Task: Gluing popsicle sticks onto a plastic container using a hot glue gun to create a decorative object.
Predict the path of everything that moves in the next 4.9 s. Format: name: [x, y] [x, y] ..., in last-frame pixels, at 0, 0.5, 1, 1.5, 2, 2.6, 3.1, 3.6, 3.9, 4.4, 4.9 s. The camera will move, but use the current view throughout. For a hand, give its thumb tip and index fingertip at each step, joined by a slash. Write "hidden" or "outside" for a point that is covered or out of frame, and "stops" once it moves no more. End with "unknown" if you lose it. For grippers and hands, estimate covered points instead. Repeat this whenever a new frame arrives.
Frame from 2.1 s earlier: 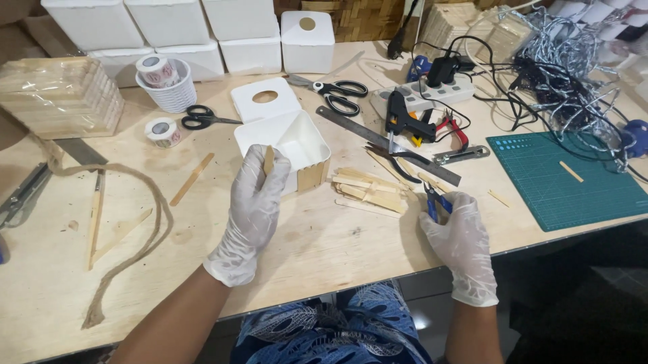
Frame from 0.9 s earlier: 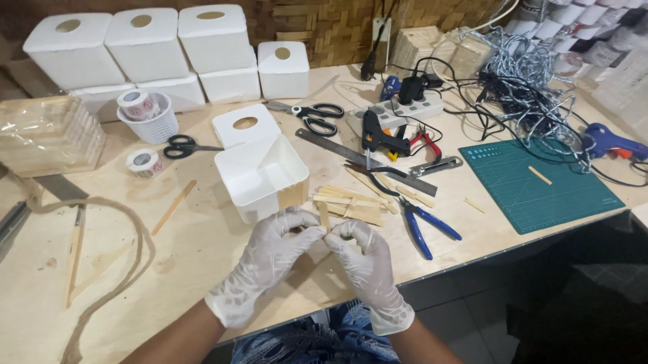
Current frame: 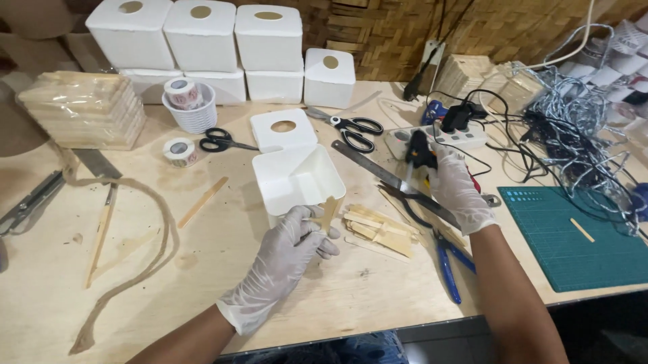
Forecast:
black hot glue gun: [419, 154] [431, 208] [394, 241] [390, 243] [390, 245] [390, 246] [388, 249] [459, 136] [369, 162] [373, 176] [368, 177]
trimmed wooden popsicle stick: [329, 213] [344, 258] [342, 259] [342, 260] [342, 261] [342, 264] [341, 264] [340, 251] [331, 242] [315, 229] [334, 233]
left hand: [321, 231]/[322, 219] [316, 236]/[328, 240] [313, 237]/[328, 237] [316, 239]/[331, 239] [317, 243]/[330, 239] [321, 243]/[329, 242] [317, 247]/[330, 242] [316, 236]/[320, 232] [309, 230]/[306, 229] [312, 232]/[308, 226] [335, 258]/[327, 242]
right hand: [433, 171]/[430, 141] [427, 224]/[419, 197] [397, 257]/[388, 246] [383, 258]/[379, 257] [388, 253]/[374, 247] [382, 259]/[387, 263] [381, 263]/[396, 259] [455, 162]/[467, 135] [377, 175]/[373, 147] [384, 193]/[385, 171] [337, 244]/[327, 250]

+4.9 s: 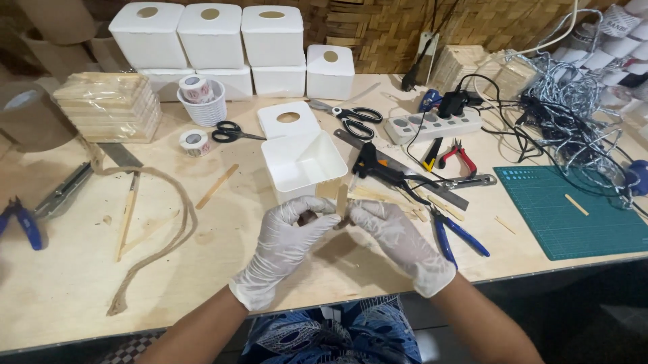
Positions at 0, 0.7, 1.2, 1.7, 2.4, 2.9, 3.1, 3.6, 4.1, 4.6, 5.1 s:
white plastic container partly clad in sticks: [305, 168] [305, 168] [308, 169] [297, 146] [305, 151] [306, 152] [306, 152] [307, 153] [308, 155] stops
trimmed wooden popsicle stick: [342, 201] [323, 291] [389, 237] [329, 192] [305, 171] [308, 168] [308, 168] [308, 169] stops
left hand: [344, 221]/[337, 208] [338, 276]/[334, 266] [305, 205]/[291, 173] [299, 170]/[294, 156] [298, 172]/[296, 151] [304, 175]/[299, 152] [298, 171]/[296, 152] [298, 171]/[297, 155] [298, 172]/[298, 159] [300, 174]/[298, 161] [301, 176]/[301, 164]
right hand: [346, 212]/[336, 220] [339, 278]/[342, 273] [392, 241]/[395, 239] [334, 201]/[337, 195] [319, 181]/[333, 170] [320, 178]/[334, 169] [322, 179]/[335, 172] [321, 179]/[336, 170] [320, 181]/[335, 172] [315, 180]/[338, 169] [316, 180]/[339, 169]

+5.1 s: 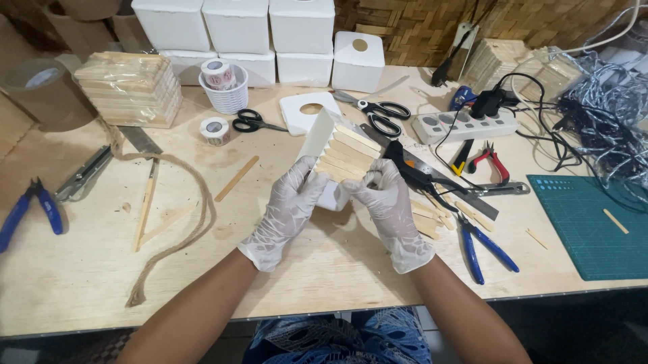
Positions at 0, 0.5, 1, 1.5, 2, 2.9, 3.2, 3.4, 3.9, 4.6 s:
white plastic container partly clad in sticks: [337, 157] [338, 157] [338, 159] [338, 158] [333, 155] [329, 158] [301, 158] [307, 162] [312, 164] [313, 162]
left hand: [326, 176]/[326, 163] [331, 171]/[328, 155] [333, 162]/[332, 149] [331, 167]/[329, 153] [336, 177]/[331, 163] [338, 184]/[336, 168] [324, 183]/[318, 168] [324, 193]/[318, 184] [319, 183]/[317, 173] [333, 192]/[322, 175]
right hand: [341, 181]/[365, 170] [340, 184]/[363, 171] [371, 176]/[383, 136] [355, 184]/[390, 136] [339, 189]/[379, 136] [342, 190]/[381, 140] [399, 183]/[421, 146] [401, 189]/[421, 149] [398, 184]/[403, 152] [414, 172]/[420, 149]

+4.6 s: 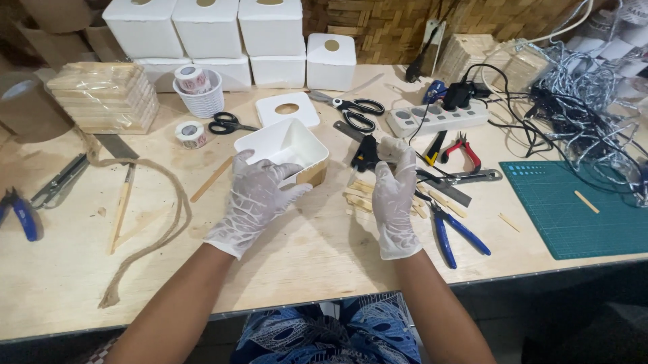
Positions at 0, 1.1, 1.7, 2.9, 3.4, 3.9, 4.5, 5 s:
left hand: [306, 187]/[296, 171] [315, 199]/[309, 186] [345, 270]/[338, 259] [348, 212]/[346, 208] [347, 214]/[345, 213] [345, 209]/[345, 208] [345, 215]/[345, 214] [297, 168]/[291, 157]
right hand: [381, 162]/[385, 139] [391, 215]/[392, 197] [396, 200]/[396, 194] [402, 201]/[406, 198] [400, 199]/[401, 193] [401, 203]/[402, 195] [402, 208]/[402, 202] [405, 200]/[406, 191]

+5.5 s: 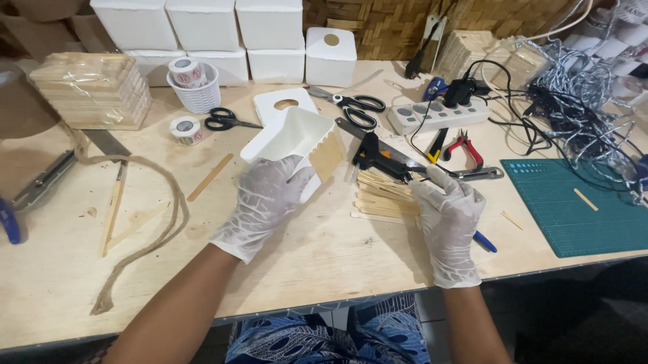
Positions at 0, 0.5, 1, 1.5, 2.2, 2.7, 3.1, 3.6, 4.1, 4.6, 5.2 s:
white plastic container partly clad in sticks: [296, 154] [317, 143] [320, 148] [312, 154] [317, 157] [317, 158] [313, 154] [310, 151] [313, 144] [312, 152] [314, 154]
blue-handled cutting pliers: [482, 241] [482, 241] [482, 241] [482, 241] [482, 241] [482, 241] [482, 241] [454, 219] [489, 223] [377, 192] [352, 183]
long wooden popsicle stick: [415, 185] [358, 172] [330, 166] [330, 171] [334, 170] [334, 170] [334, 168] [332, 164] [336, 165] [337, 177] [339, 185]
left hand: [311, 171]/[306, 168] [305, 149]/[303, 133] [289, 154]/[303, 145] [316, 165]/[309, 144] [325, 165]/[318, 146] [330, 166]/[329, 160] [319, 162]/[319, 157] [310, 168]/[316, 151] [314, 170]/[318, 153] [311, 183]/[311, 186] [315, 192]/[316, 168]
right hand: [411, 194]/[415, 188] [383, 177]/[383, 162] [350, 172]/[353, 163] [346, 174]/[349, 164] [343, 171]/[347, 159] [348, 169]/[355, 154] [453, 219]/[461, 207] [447, 244]/[481, 231] [491, 252]/[482, 234] [384, 240]/[361, 219] [364, 229]/[361, 208]

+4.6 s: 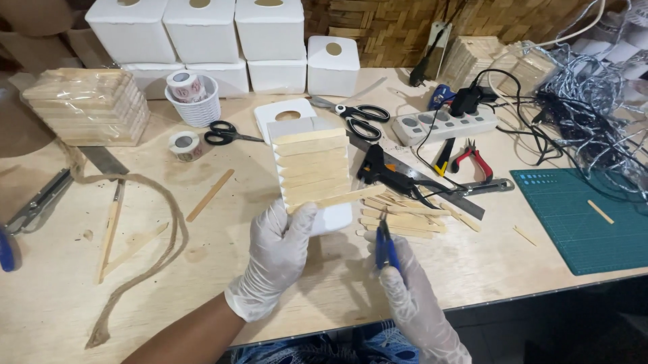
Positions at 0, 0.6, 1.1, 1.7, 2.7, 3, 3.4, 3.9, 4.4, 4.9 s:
white plastic container partly clad in sticks: [312, 174] [314, 178] [315, 180] [317, 185] [310, 180] [294, 177] [301, 184] stops
blue-handled cutting pliers: [386, 246] [372, 242] [372, 243] [375, 247] [469, 209] [489, 211] [465, 225] [381, 289] [372, 294] [372, 292]
long wooden popsicle stick: [339, 199] [341, 212] [342, 211] [346, 214] [388, 202] [403, 230] [392, 253] [362, 256] [359, 264] [360, 262]
left hand: [312, 207]/[311, 209] [315, 220]/[316, 192] [314, 217]/[318, 192] [316, 218]/[321, 191] [314, 210]/[307, 191] [301, 211]/[292, 193] [370, 282]/[370, 267] [343, 288]/[355, 295] [341, 297]/[349, 292] [344, 296]/[353, 292]
right hand: [389, 268]/[364, 241] [368, 256]/[365, 229] [369, 254]/[364, 237] [370, 252]/[373, 241] [415, 204]/[432, 198] [427, 215]/[445, 203] [407, 237]/[415, 225] [385, 306]/[365, 279] [379, 305]/[359, 281] [379, 302]/[362, 279]

